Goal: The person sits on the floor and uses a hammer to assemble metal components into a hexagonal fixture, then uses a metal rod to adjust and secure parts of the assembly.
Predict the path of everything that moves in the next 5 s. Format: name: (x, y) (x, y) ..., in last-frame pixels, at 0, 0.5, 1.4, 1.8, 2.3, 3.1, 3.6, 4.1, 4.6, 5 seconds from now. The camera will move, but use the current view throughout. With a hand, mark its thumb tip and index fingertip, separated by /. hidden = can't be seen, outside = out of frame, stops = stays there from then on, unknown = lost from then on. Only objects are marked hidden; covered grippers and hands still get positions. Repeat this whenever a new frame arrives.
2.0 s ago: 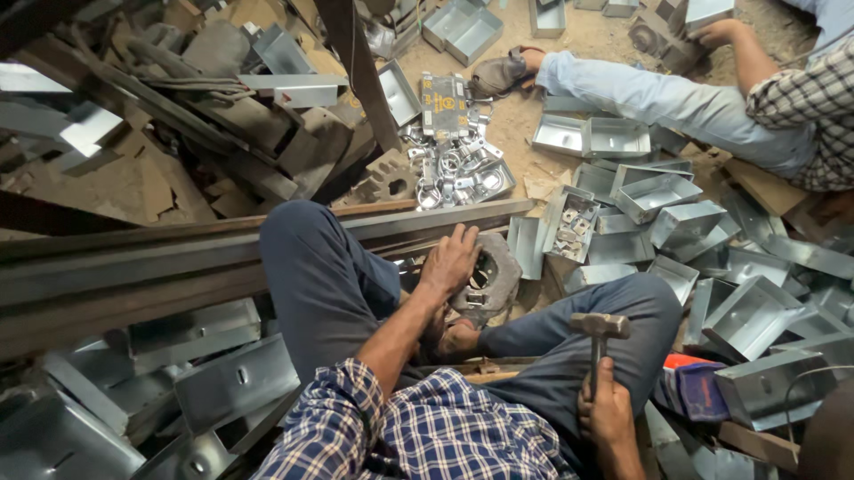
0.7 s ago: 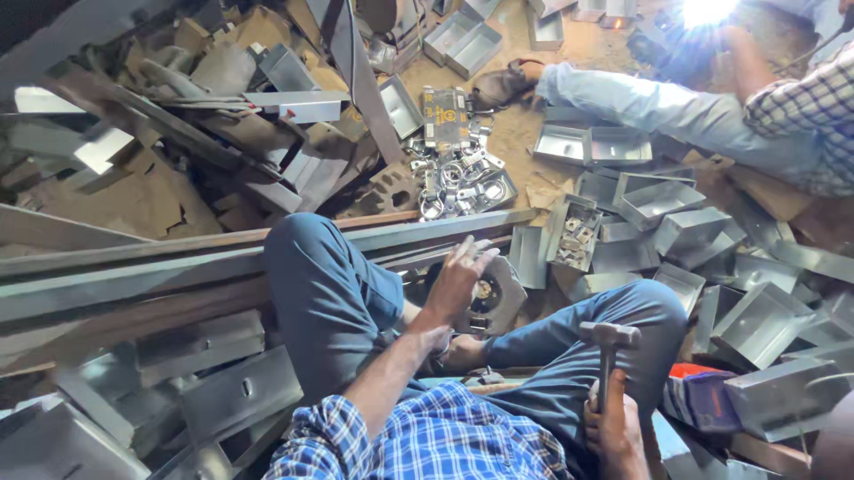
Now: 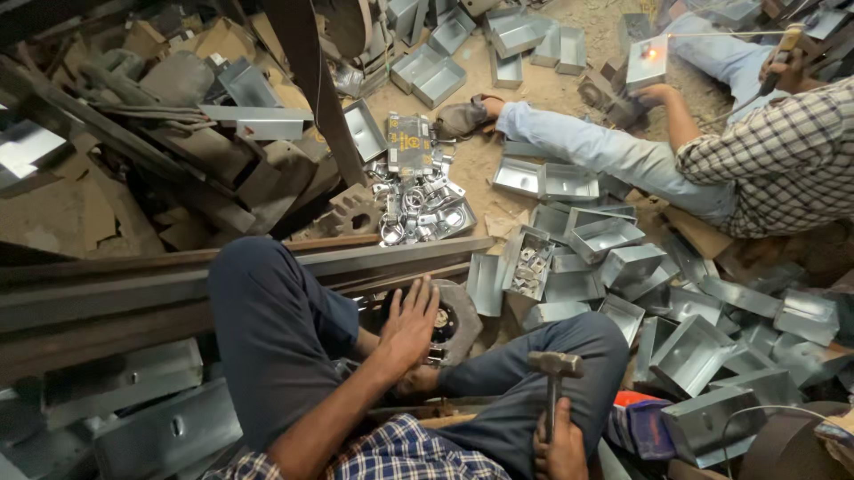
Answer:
small shiny metal bracket: hidden (438, 318) (432, 317) (432, 318) (434, 321) (433, 340) (432, 353) (418, 302) (421, 301) (415, 272)
left hand: (418, 338)/(431, 292) (427, 344)/(429, 339) (423, 341)/(432, 335) (417, 338)/(430, 328) (420, 345)/(429, 340) (438, 359)/(438, 350) (441, 362)/(438, 348) (423, 313)/(422, 299) (424, 308)/(423, 290) (422, 287)/(422, 268)

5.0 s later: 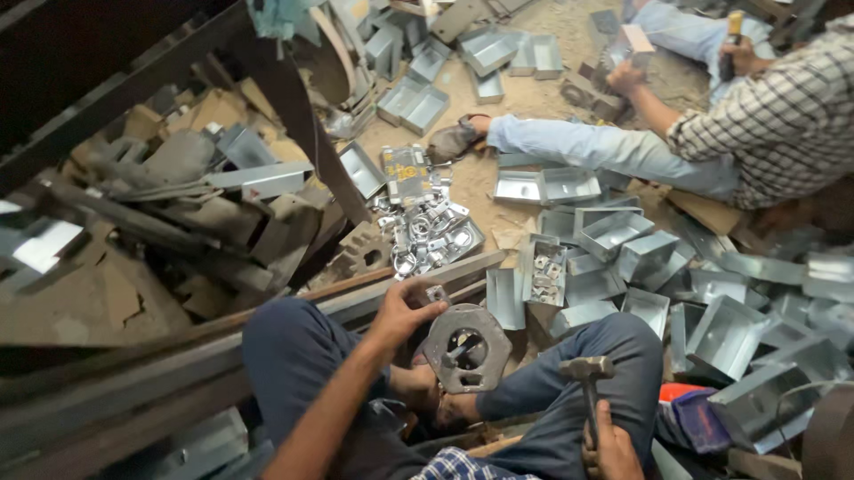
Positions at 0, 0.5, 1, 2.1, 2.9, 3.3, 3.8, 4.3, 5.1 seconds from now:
metal-handled hammer: (590, 391) (591, 391) (595, 387) (590, 392) (587, 385) (585, 381) (580, 378) stops
small shiny metal bracket: (435, 295) (434, 293) (431, 292) (425, 295) (455, 303) (470, 306) (482, 309) (483, 302) (455, 362)
left hand: (444, 308)/(441, 290) (442, 297)/(438, 278) (444, 300)/(436, 278) (437, 300)/(432, 285) (464, 309)/(464, 290) (477, 318)/(483, 299) (485, 322)/(491, 305) (490, 311)/(491, 294) (458, 365)/(460, 354)
right hand: (607, 404)/(596, 445) (607, 399)/(597, 442) (612, 393)/(597, 432) (612, 384)/(598, 429) (607, 396)/(592, 437) (607, 392)/(593, 433) (602, 387)/(586, 429) stops

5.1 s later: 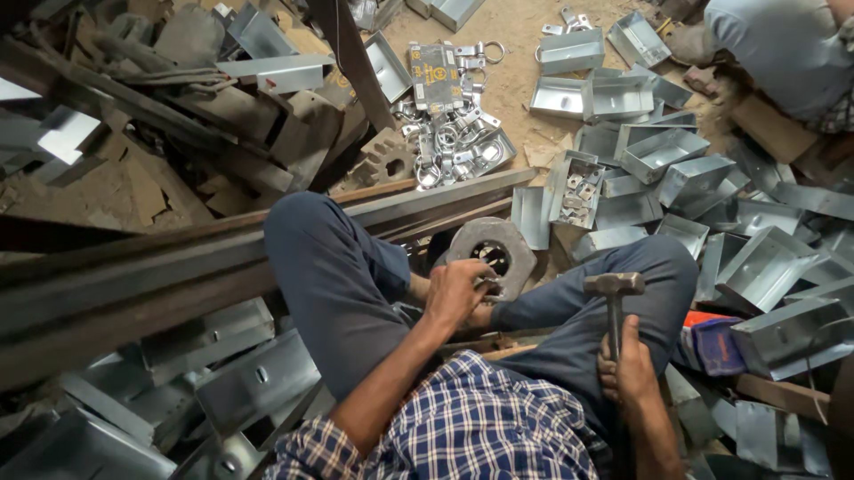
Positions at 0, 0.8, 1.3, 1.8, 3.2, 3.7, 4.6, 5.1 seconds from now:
metal-handled hammer: (614, 309) (617, 310) (613, 310) (597, 310) (532, 292) (612, 322) (617, 310) (592, 304)
left hand: (490, 286)/(493, 275) (491, 283)/(487, 276) (480, 279)/(484, 277) (490, 290)/(491, 270) (480, 309)/(486, 279) (486, 296)/(487, 280) (484, 285)/(424, 261) (485, 286)/(446, 270)
right hand: (636, 317)/(612, 356) (637, 319)/(613, 356) (634, 318)/(613, 359) (598, 325)/(588, 348) (539, 318)/(545, 309) (616, 343)/(600, 356) (618, 331)/(603, 346) (601, 326)/(593, 339)

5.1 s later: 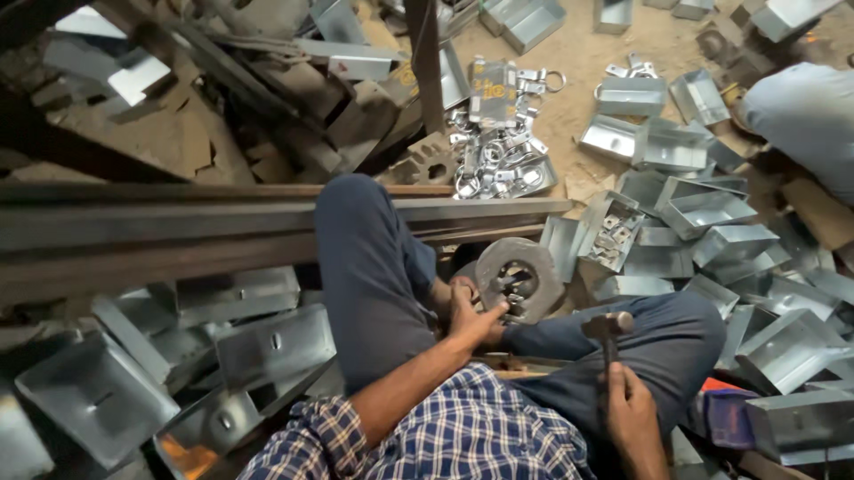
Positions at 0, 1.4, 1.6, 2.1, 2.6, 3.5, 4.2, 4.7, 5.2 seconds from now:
metal-handled hammer: (608, 345) (554, 294) (537, 309) (550, 293) (576, 284) (597, 318) (622, 367) stops
small shiny metal bracket: (511, 305) (511, 304) (509, 309) (513, 306) (508, 306) (512, 309) (501, 285) (514, 270) (445, 301)
left hand: (503, 304)/(466, 280) (504, 311)/(472, 259) (505, 310)/(472, 261) (505, 310)/(471, 258) (502, 310)/(472, 259) (507, 311)/(476, 258) (509, 298)/(505, 285) (521, 276)/(515, 276) (461, 287)/(438, 289)
right hand: (615, 368)/(603, 380) (550, 322)/(553, 323) (542, 324)/(546, 333) (550, 323)/(554, 323) (570, 317)/(573, 325) (606, 347)/(600, 371) (626, 394)/(604, 400) stops

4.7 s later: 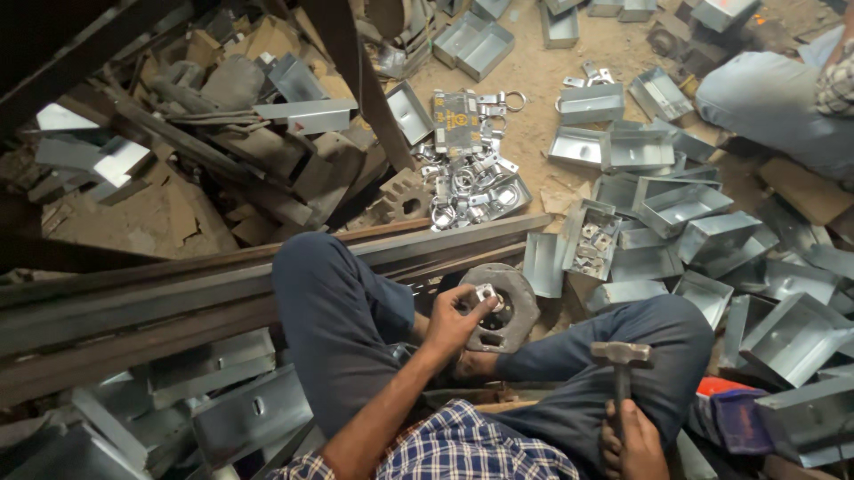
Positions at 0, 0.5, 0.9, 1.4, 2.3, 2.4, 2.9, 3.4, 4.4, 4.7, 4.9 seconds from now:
metal-handled hammer: (622, 376) (618, 382) (616, 378) (606, 376) (495, 312) (496, 310) (498, 340) stops
small shiny metal bracket: (486, 295) (432, 331) (441, 334) (434, 320) (438, 278) (467, 260) (465, 262) (480, 252) (499, 254) (494, 260) (497, 262)
left hand: (493, 301)/(488, 300) (445, 316)/(425, 320) (464, 329)/(463, 324) (459, 317)/(447, 326) (451, 271)/(439, 256) (480, 253)/(465, 232) (475, 256)/(469, 250) (487, 243)/(483, 238) (505, 247)/(501, 246) (501, 256)/(496, 252) (506, 263)/(492, 252)
right hand: (628, 403)/(607, 413) (624, 406)/(602, 418) (623, 402)/(601, 417) (614, 401)/(594, 414) (492, 341)/(509, 328) (495, 336)/(512, 324) (547, 258)/(543, 259) (494, 275)/(499, 273) (488, 288)/(490, 282) (505, 285)/(510, 290) (544, 269)/(549, 276)

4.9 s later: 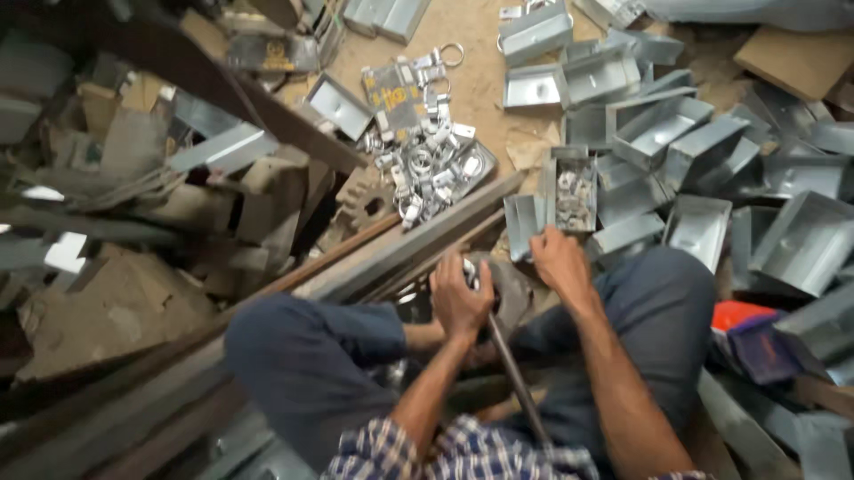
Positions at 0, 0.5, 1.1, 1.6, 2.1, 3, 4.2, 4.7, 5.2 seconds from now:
metal-handled hammer: (502, 344) (502, 344) (502, 344) (502, 344) (502, 344) (502, 344) (502, 344) (502, 344) (499, 362)
small shiny metal bracket: (470, 272) (456, 319) (438, 384) (449, 391) hidden hidden hidden hidden hidden
short steel rod punch: hidden (514, 340) (581, 429) (483, 475) (451, 403) (446, 396) (436, 383) (436, 380) (443, 385)
left hand: (481, 272)/(461, 259) (404, 300)/(422, 297) (439, 398)/(439, 364) (455, 402)/(445, 368) (473, 415)/(470, 395) (475, 398)/(472, 382) (463, 387)/(464, 369) (470, 387)/(473, 371) (469, 385)/(471, 367)
right hand: (537, 239)/(545, 242) (565, 345)/(542, 337) (622, 448)/(603, 432) outside/(517, 466) (448, 438)/(464, 412) (525, 349)/(537, 341) (560, 366)/(526, 333) (570, 372)/(527, 337) (496, 402)/(536, 345)

